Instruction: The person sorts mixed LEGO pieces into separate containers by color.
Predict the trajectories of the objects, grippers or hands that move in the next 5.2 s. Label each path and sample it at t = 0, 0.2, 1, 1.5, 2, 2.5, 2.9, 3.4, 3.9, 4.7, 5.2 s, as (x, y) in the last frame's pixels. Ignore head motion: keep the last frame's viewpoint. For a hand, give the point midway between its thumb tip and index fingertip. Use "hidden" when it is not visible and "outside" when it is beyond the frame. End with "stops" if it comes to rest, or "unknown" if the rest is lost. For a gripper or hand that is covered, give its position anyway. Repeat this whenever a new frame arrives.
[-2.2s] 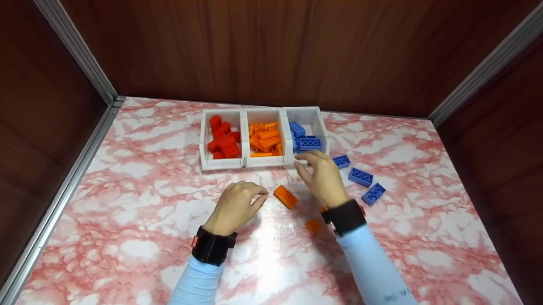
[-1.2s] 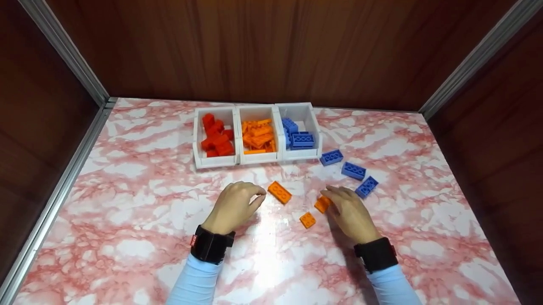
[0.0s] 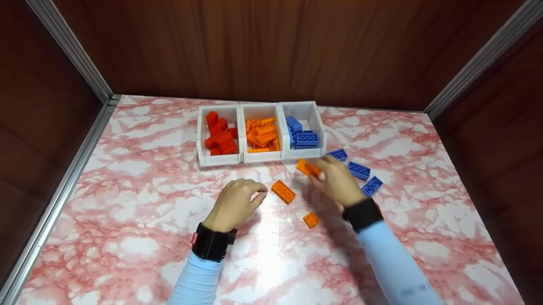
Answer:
orange rectangular LEGO brick: (308, 169) (289, 154) (260, 132) hidden hidden hidden hidden hidden hidden hidden hidden
blue rectangular LEGO brick: (372, 186) (372, 186) (372, 186) (372, 186) (372, 186) (373, 191) (356, 180) (314, 130) (305, 117) stops
left hand: (271, 189) (270, 189) (268, 187) (271, 190) (275, 192) (275, 196) (276, 208) (272, 214) (272, 212) (285, 202) (293, 193)
right hand: (311, 169) (294, 155) (259, 130) (320, 154) (375, 178) (374, 187) (357, 174) (315, 128) (316, 125) (329, 188) (331, 189)

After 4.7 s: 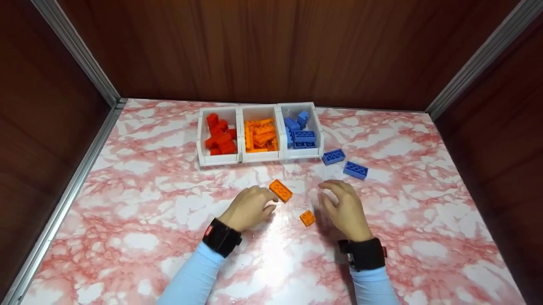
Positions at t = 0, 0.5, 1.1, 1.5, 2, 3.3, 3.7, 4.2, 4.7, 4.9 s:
orange rectangular LEGO brick: (281, 191) (284, 195) (271, 170) (270, 142) (270, 144) (266, 146) stops
small square orange LEGO brick: (307, 218) (307, 218) (307, 218) (307, 218) (307, 218) (305, 220) (306, 219) (296, 170) (265, 129) (264, 129)
left hand: (281, 201) (290, 192) (279, 172) (275, 140) (276, 141) (269, 212) (266, 216) (264, 219) (262, 217) (260, 216)
right hand: (324, 187) (326, 188) (326, 189) (327, 190) (331, 195) (305, 218) (305, 216) (295, 172) (265, 124) (263, 121)

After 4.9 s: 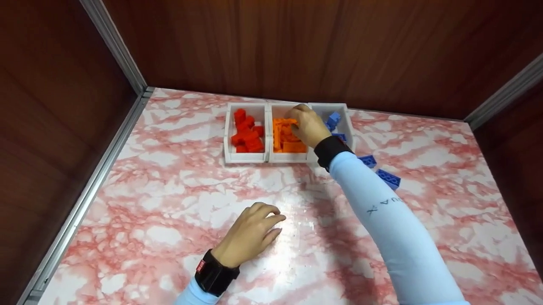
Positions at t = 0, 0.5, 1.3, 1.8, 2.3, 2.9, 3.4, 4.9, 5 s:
blue rectangular LEGO brick: (389, 179) (388, 179) (388, 179) (385, 181) (375, 182) (348, 137) (330, 122) (328, 127) (328, 127)
blue rectangular LEGO brick: (367, 162) (367, 162) (367, 162) (367, 162) (367, 162) (367, 162) hidden (368, 180) (369, 185)
left hand: (288, 221) (292, 220) (294, 225) (294, 230) (295, 230) (295, 229) (291, 226) (295, 231) (295, 230)
right hand: (293, 120) (337, 136) (401, 178) (396, 181) (385, 180) (356, 137) (339, 123) (375, 178) (376, 184)

